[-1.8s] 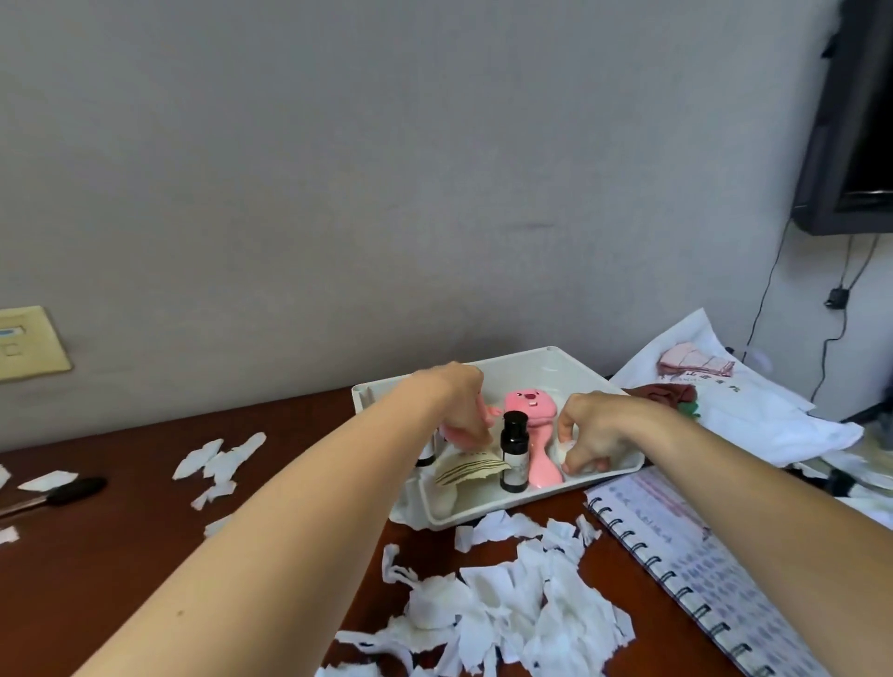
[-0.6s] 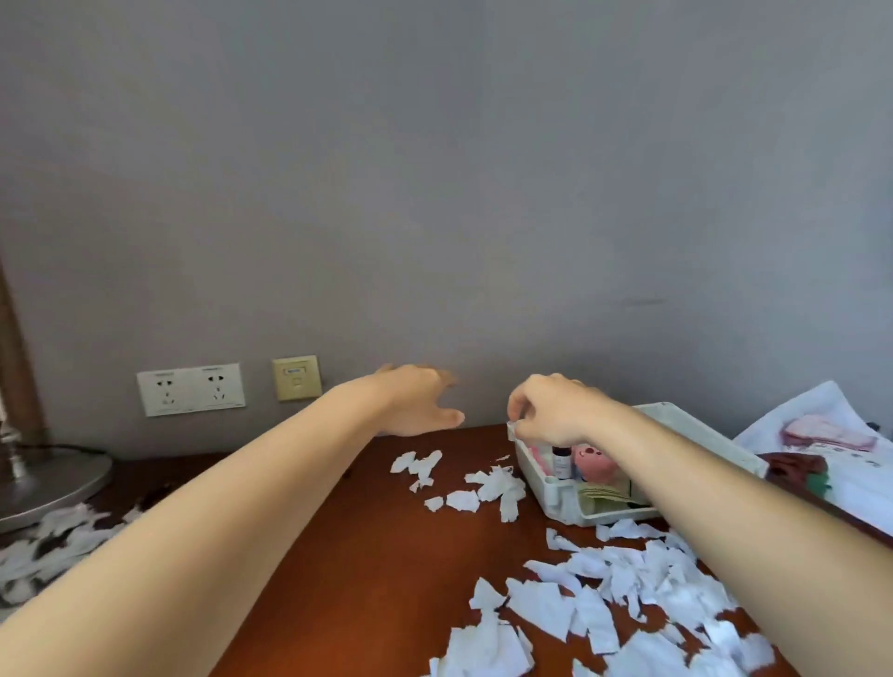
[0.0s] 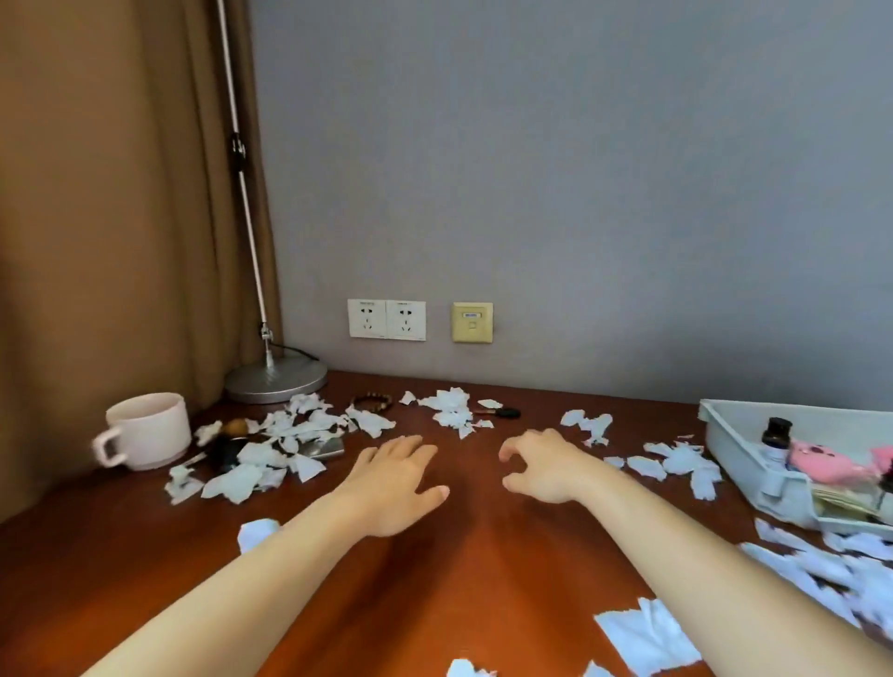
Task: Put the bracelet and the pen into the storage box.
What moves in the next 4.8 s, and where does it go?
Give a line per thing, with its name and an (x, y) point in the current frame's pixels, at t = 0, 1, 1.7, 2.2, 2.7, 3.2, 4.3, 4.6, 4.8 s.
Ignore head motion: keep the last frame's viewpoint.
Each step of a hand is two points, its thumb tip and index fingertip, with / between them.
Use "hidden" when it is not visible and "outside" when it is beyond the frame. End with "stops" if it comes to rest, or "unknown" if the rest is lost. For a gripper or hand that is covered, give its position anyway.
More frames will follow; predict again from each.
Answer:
brown beaded bracelet: (371, 402) (371, 402) (383, 403) (405, 388) (433, 367) (578, 364) (863, 411) (866, 425) (856, 442)
black-handled pen-like tool: (502, 412) (495, 413) (492, 409) (497, 412) (537, 372) (672, 347) outside outside outside
left hand: (447, 483)/(435, 437) (402, 426)/(390, 407) (392, 412)/(377, 409) (392, 379)/(388, 383) (430, 341)/(428, 350) (582, 326)/(577, 327) (845, 381)/(846, 381) (838, 395)/(839, 397) (820, 421)/(826, 422)
right hand: (502, 476)/(496, 453) (498, 414)/(502, 403) (494, 410)/(498, 401) (499, 413)/(497, 409) (536, 371)/(539, 370) (674, 341)/(682, 337) outside outside outside

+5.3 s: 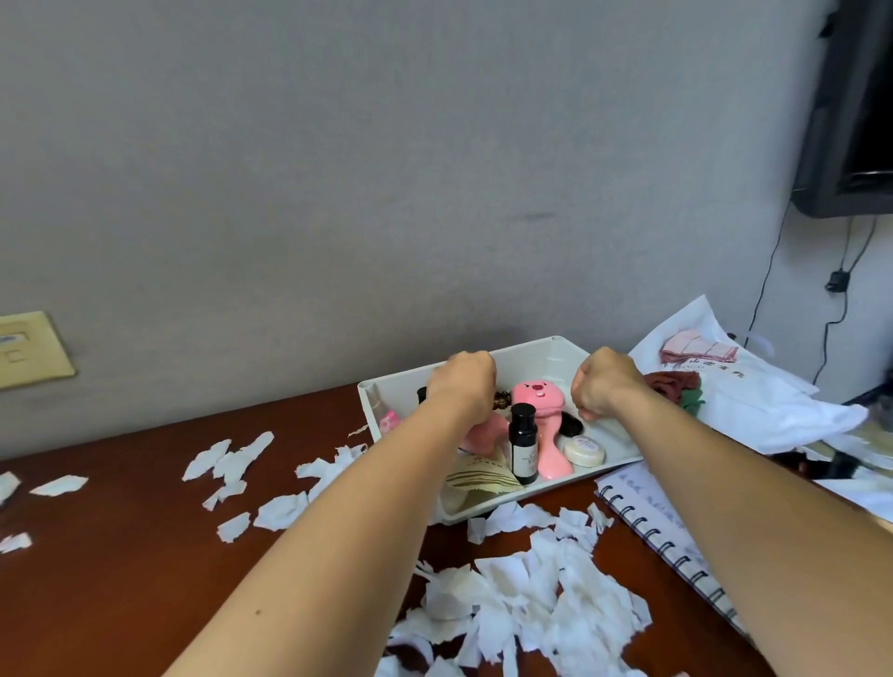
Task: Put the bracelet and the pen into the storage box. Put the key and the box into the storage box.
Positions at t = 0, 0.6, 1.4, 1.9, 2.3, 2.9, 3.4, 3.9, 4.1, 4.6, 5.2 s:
left hand: (476, 384)/(484, 378) (397, 378)/(403, 370) outside unknown
right hand: (588, 406)/(576, 394) (505, 359)/(489, 375) outside outside outside outside outside outside outside outside outside

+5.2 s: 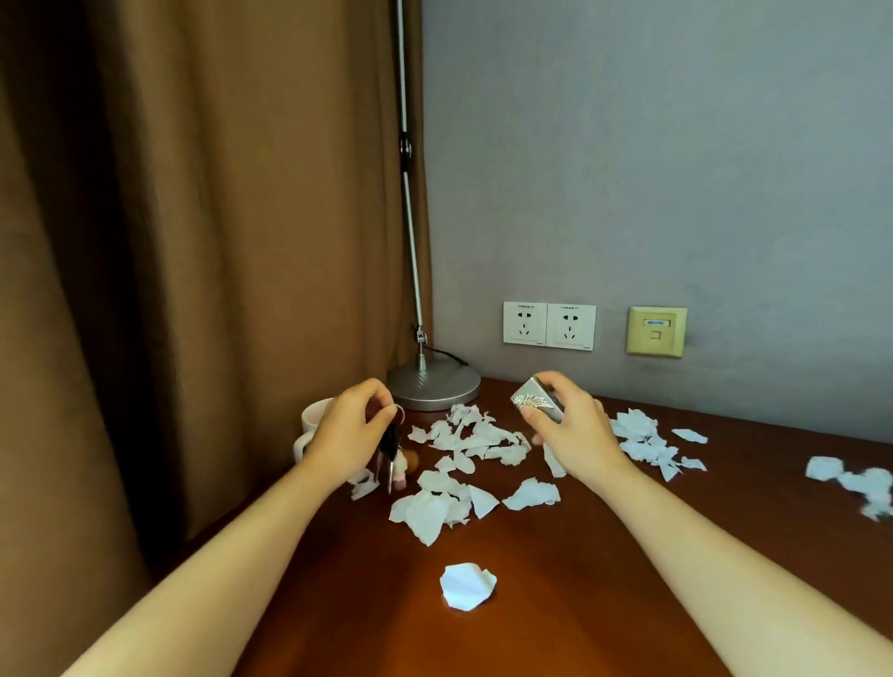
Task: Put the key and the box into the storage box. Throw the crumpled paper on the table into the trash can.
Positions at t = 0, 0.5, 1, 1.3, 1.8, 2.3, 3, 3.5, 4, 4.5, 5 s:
bunch of keys with gourd charm: (393, 449) (533, 441) outside outside outside outside outside outside stops
small silver metal box: (537, 401) (681, 393) outside outside outside outside outside stops
left hand: (394, 400)/(394, 411) (542, 375)/(548, 386) outside outside outside outside outside outside outside outside outside
right hand: (524, 406)/(526, 383) (674, 385)/(666, 369) outside outside outside outside outside outside outside outside outside

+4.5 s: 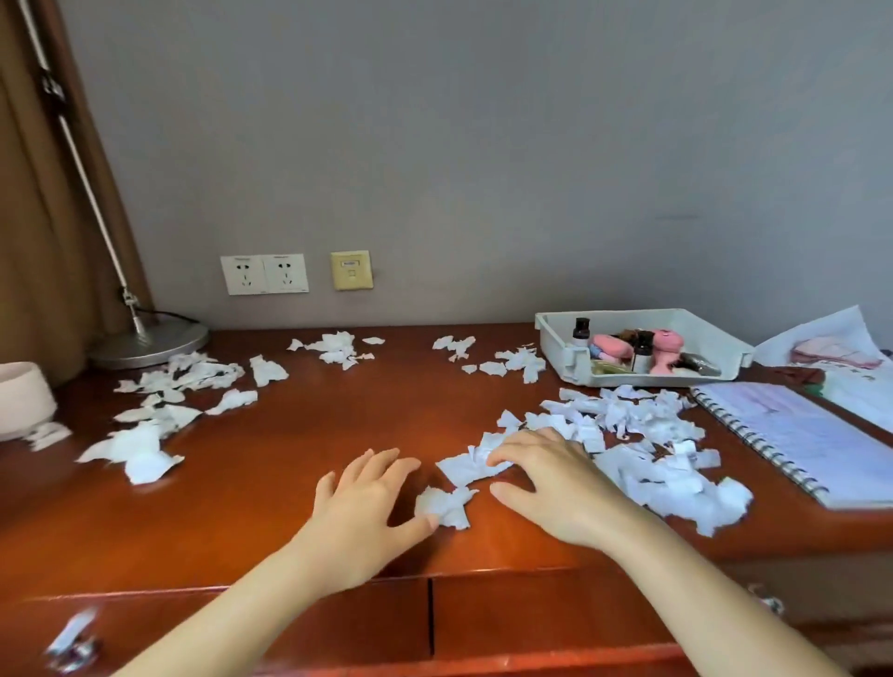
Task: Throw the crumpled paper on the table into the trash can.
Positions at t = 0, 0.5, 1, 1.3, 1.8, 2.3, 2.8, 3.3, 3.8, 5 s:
bunch of white paper scraps: (445, 505) (447, 491) (442, 441) (457, 443) (470, 451) (466, 445) (463, 446) (606, 477) outside outside
bunch of white paper scraps: (477, 459) (485, 450) (478, 428) (484, 437) (490, 434) (496, 431) (545, 428) (711, 459) outside outside
left hand: (439, 508)/(423, 453) (468, 485)/(439, 429) (461, 439)/(456, 414) (470, 434)/(462, 417) (460, 425)/(464, 431) (465, 403)/(449, 435) (461, 403)/(447, 447) (623, 428)/(604, 474) outside outside
right hand: (490, 474)/(479, 452) (485, 452)/(505, 407) (466, 435)/(461, 417) (471, 434)/(473, 431) (481, 426)/(491, 439) (477, 416)/(504, 440) (552, 386)/(569, 430) (715, 374)/(717, 439) outside outside

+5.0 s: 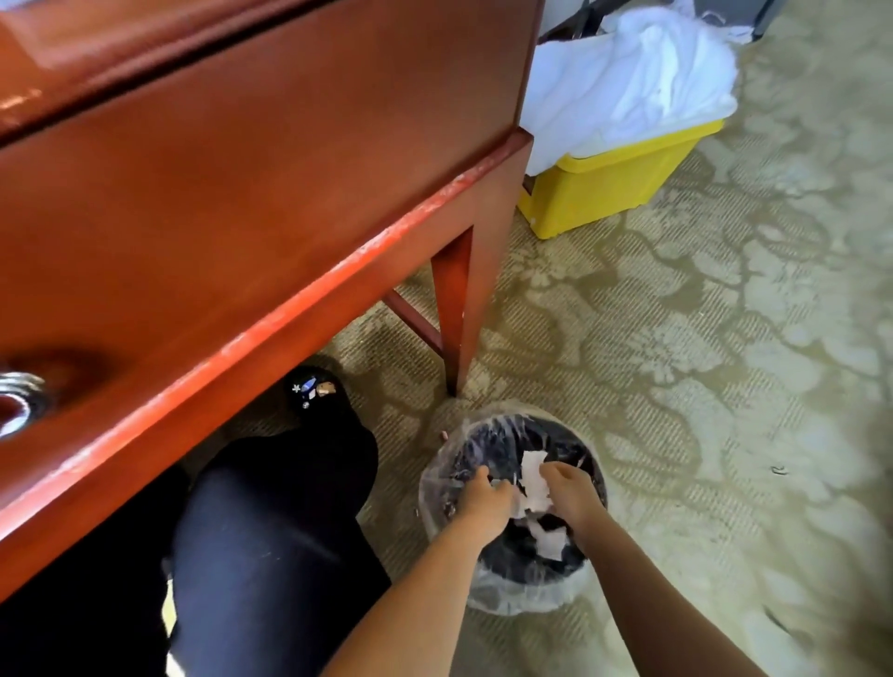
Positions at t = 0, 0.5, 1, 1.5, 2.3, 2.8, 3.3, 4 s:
left hand: (502, 473)/(482, 461) (493, 452)/(477, 419) unknown
right hand: (544, 469)/(544, 496) (521, 445)/(519, 461) (242, 360)/(237, 354) unknown

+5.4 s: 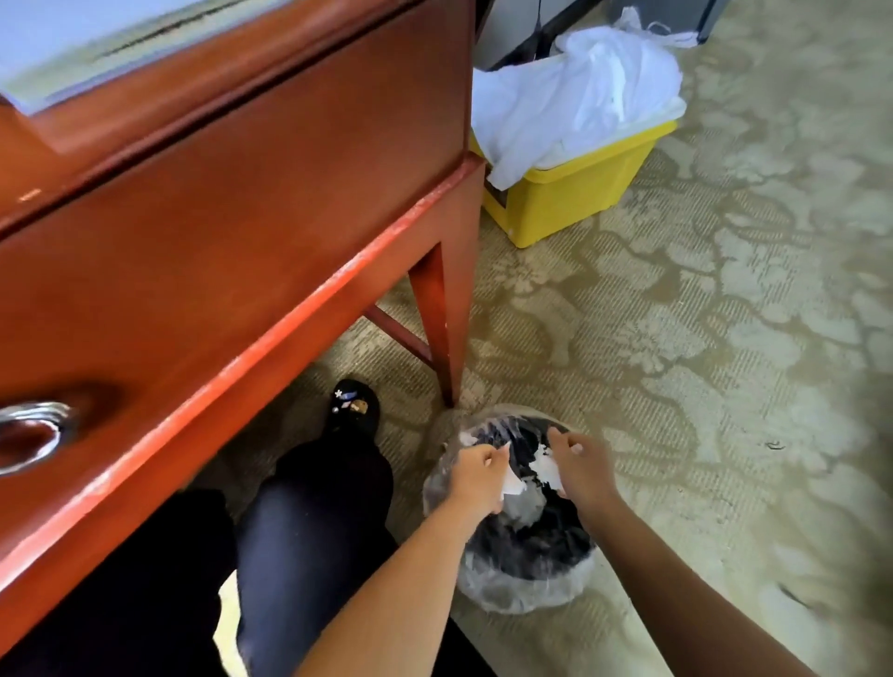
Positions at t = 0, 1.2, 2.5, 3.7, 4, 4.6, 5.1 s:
left hand: (504, 445)/(492, 473) (438, 451)/(437, 462) (245, 457)/(269, 428) outside outside outside unknown
right hand: (552, 430)/(574, 463) (469, 444)/(461, 438) (355, 353)/(332, 399) outside outside outside outside

